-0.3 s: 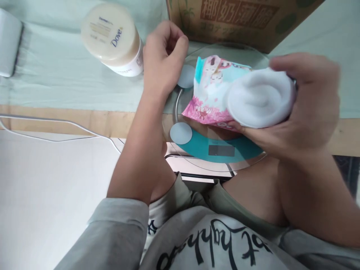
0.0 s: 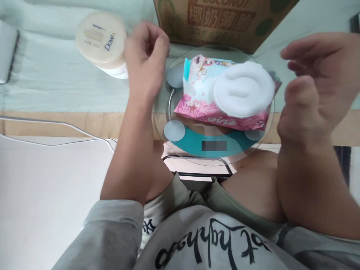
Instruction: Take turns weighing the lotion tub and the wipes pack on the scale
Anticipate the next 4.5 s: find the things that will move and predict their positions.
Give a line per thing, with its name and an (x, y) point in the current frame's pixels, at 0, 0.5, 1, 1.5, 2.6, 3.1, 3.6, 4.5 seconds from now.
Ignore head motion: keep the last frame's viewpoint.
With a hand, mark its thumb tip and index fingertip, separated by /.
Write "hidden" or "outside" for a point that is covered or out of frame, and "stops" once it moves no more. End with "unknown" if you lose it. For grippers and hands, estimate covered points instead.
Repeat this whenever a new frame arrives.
Dove lotion tub: (103, 43) (103, 43) (103, 43) (103, 43) (103, 43) hidden hidden (114, 54)
pink and blue wipes pack: (226, 93) (230, 96) (222, 95) (222, 95) hidden (330, 69) stops
left hand: (176, 23)/(165, 46) (213, 107)/(214, 74) (169, 55)/(145, 80) (161, 38)/(143, 70) unknown
right hand: (296, 83)/(278, 42) (249, 93)/(239, 76) (263, 75)/(268, 97) (295, 76)/(281, 63) unknown

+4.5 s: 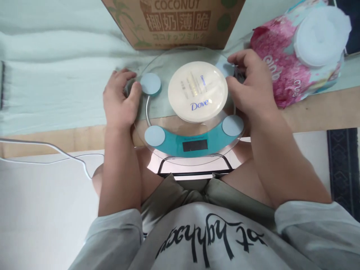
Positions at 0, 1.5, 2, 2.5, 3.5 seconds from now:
pink and blue wipes pack: (301, 52) (294, 53) (258, 65) (203, 83) (202, 89)
right hand: (225, 82)/(223, 63) (282, 75)/(324, 21) unknown

